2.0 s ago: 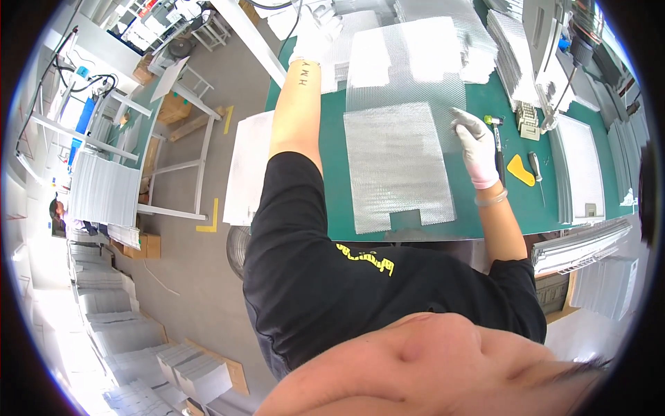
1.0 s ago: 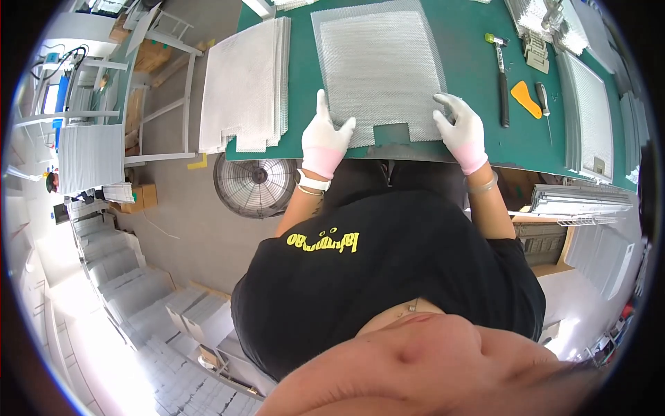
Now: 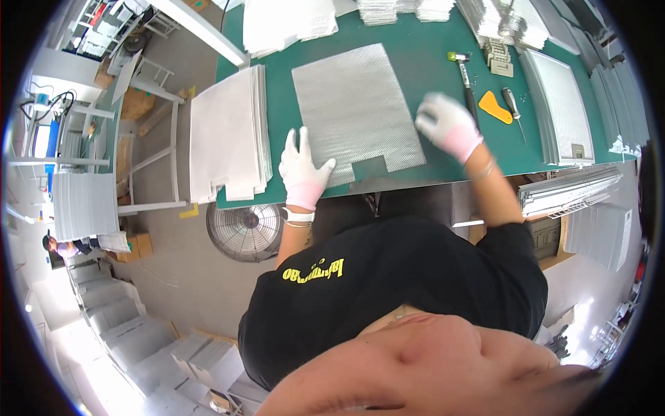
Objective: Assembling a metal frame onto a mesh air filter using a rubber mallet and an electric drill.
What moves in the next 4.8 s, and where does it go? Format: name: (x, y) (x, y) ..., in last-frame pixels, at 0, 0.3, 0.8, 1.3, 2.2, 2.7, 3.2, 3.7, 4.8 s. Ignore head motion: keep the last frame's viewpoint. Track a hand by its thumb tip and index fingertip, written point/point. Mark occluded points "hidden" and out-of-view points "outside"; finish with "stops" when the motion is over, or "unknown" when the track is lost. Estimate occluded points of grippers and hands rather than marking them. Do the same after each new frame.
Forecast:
notched silver mesh sheet: hidden (530, 22) (529, 24) (338, 93) (356, 110) (358, 111) (367, 133) (367, 133) (368, 139)
gray-green plastic latch: (501, 66) (501, 66) (501, 66) (501, 66) (501, 66) (501, 66) (501, 66) (390, 234) (387, 201)
left hand: (331, 161)/(305, 131) (335, 157)/(330, 128) (342, 157)/(324, 124) (333, 134)/(322, 112) (341, 150)/(318, 125) (336, 150)/(322, 119) (370, 229)/(373, 217) (365, 211)/(376, 201) (370, 202)/(375, 198)
right hand: (424, 110)/(426, 99) (486, 10)/(506, 9) outside/(555, 5) (409, 141)/(435, 93) (402, 131)/(411, 106) (464, 74)/(472, 65) (512, 61)/(515, 57) (392, 238)/(396, 231) (390, 203)/(382, 203)

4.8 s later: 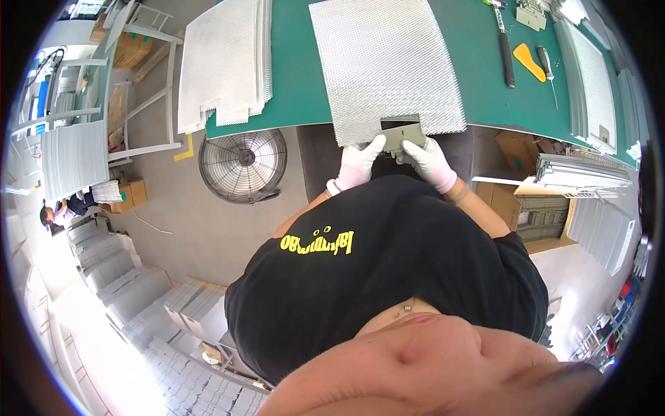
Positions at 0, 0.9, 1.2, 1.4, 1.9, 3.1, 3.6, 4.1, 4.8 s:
notched silver mesh sheet: (387, 64) (382, 64) (384, 63) (384, 63) (393, 82) (398, 64) stops
gray-green plastic latch: (402, 137) (393, 143) (396, 137) (398, 137) (430, 147) (419, 120) stops
bendable aluminum frame strip: (516, 182) (516, 182) (516, 182) (516, 182) (516, 182) (516, 182) (516, 182) (515, 180) (479, 155)
left hand: (382, 137)/(387, 134) (386, 139)/(395, 138) (386, 175)/(394, 165) (399, 119)/(412, 96) (428, 128)/(442, 106) (354, 82)/(358, 60) (277, 372)/(236, 390) (414, 190)/(424, 167) (422, 139)/(430, 126)
right hand: (405, 141)/(396, 141) (420, 129)/(415, 132) (411, 135)/(399, 138) (405, 130)/(389, 133) (441, 136)/(427, 132) (430, 149)/(426, 144) (515, 175)/(514, 171) (506, 176)/(504, 173) (482, 151)/(475, 141)

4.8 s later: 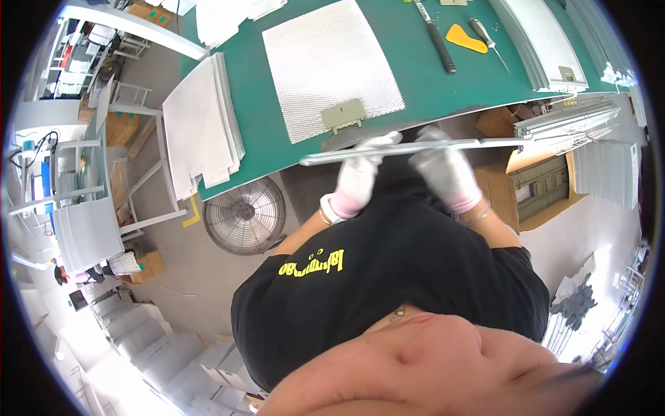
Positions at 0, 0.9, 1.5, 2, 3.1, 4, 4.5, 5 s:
notched silver mesh sheet: (330, 68) (330, 68) (323, 53) (326, 49) (304, 54) (310, 60) (338, 28) (270, 47)
gray-green plastic latch: (343, 113) (343, 113) (331, 90) (331, 87) (318, 88) (335, 90) (374, 84) (347, 141)
bendable aluminum frame strip: (426, 148) (427, 146) (419, 137) (418, 136) (409, 133) (421, 127) (450, 151) (429, 201)
left hand: (377, 152)/(385, 137) (353, 165)/(358, 153) (378, 73)/(391, 68) (380, 70)/(393, 68) (362, 61)/(371, 59) (275, 122)/(283, 109) (307, 116)/(295, 93) (268, 198)/(253, 185)
right hand: (443, 143)/(434, 136) (401, 59)/(394, 69) (412, 118)/(408, 92) (407, 121)/(407, 95) (395, 104)/(387, 80) (382, 61)/(391, 63) (438, 68)/(434, 65) (434, 98)/(423, 70)

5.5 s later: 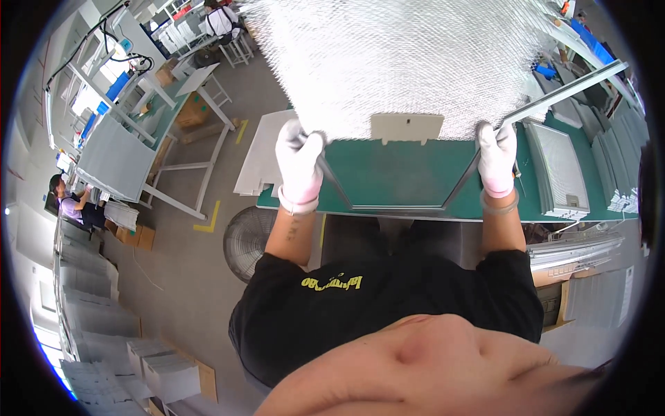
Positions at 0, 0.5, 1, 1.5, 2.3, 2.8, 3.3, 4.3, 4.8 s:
notched silver mesh sheet: (400, 57) (426, 45) (419, 58) (413, 63) (415, 67) (412, 68) (413, 77) (413, 98) (408, 95)
gray-green plastic latch: (406, 127) (426, 116) (420, 113) (418, 115) (417, 123) (416, 125) (415, 140) (416, 147) (414, 146)
bendable aluminum frame strip: (464, 177) (467, 165) (468, 160) (466, 160) (470, 159) (466, 161) (465, 160) (465, 156) (464, 152)
left hand: (319, 133)/(314, 126) (351, 117)/(349, 97) (358, 107)/(356, 99) (364, 119)/(353, 126) (351, 112)/(344, 119) (356, 118)/(342, 127) (361, 127)/(362, 115) (360, 123)/(346, 133) (351, 127)/(341, 126)
right hand: (478, 123)/(477, 102) (483, 118)/(486, 125) (479, 116)/(483, 107) (474, 119)/(476, 105) (478, 120)/(482, 126) (473, 124)/(475, 112) (471, 132)/(471, 131) (476, 127)/(484, 139) (479, 119)/(483, 124)

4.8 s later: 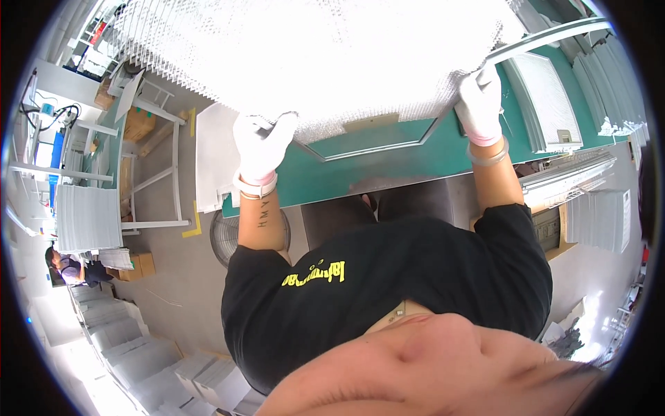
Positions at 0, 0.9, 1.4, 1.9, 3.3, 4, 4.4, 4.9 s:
notched silver mesh sheet: (348, 57) (351, 62) (359, 75) (364, 96) (360, 91) (369, 96) (374, 165) (384, 223)
gray-green plastic latch: (371, 123) (368, 116) (369, 124) (370, 142) (370, 138) (364, 137) (358, 129) (379, 149)
bendable aluminum frame strip: (439, 120) (431, 114) (434, 111) (457, 89) (436, 112) (429, 114) (433, 127) (447, 175)
left hand: (285, 117)/(272, 121) (282, 101)/(277, 100) (304, 117)/(298, 107) (323, 138)/(313, 124) (266, 94)/(265, 82) (287, 105)/(288, 95) (282, 225)/(305, 196) (369, 197)/(385, 164)
right hand: (452, 70)/(458, 74) (446, 68)/(459, 99) (450, 87)/(450, 78) (424, 116)/(423, 101) (443, 48)/(445, 47) (450, 63)/(450, 65) (493, 175)/(480, 166) (483, 210)/(485, 204)

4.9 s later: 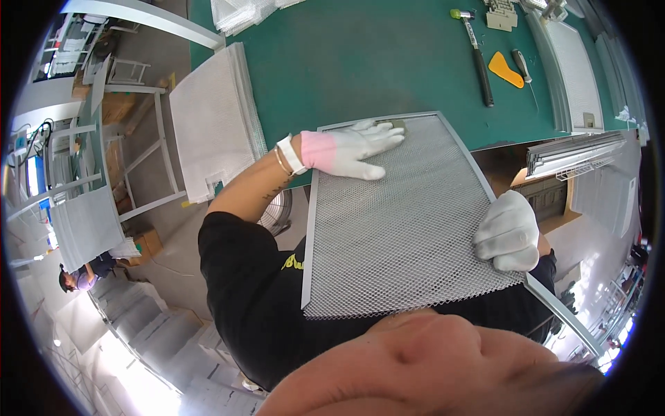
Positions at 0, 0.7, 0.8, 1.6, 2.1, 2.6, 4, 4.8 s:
notched silver mesh sheet: (400, 218) (411, 178) (405, 190) (404, 217) (398, 212) (393, 116) (391, 112) (390, 87)
gray-green plastic latch: (393, 127) (391, 126) (378, 117) (386, 127) (391, 119) hidden hidden (388, 145)
bendable aluminum frame strip: (474, 166) (486, 132) (475, 132) (474, 161) (474, 157) (529, 107) (519, 104) (496, 104)
left hand: (380, 177)/(396, 133) (312, 226)/(310, 203) (313, 239)/(326, 223) (369, 139)/(382, 115) (405, 129)/(407, 110) (276, 172)/(267, 149) (299, 117)/(343, 110) (266, 76)/(257, 60)
right hand: (515, 235)/(515, 217) (448, 295)/(443, 246) (258, 400)/(265, 372) (456, 261)/(475, 248) (495, 237)/(504, 224) (502, 92)/(492, 73) (497, 110)/(507, 84) (511, 61)/(499, 26)

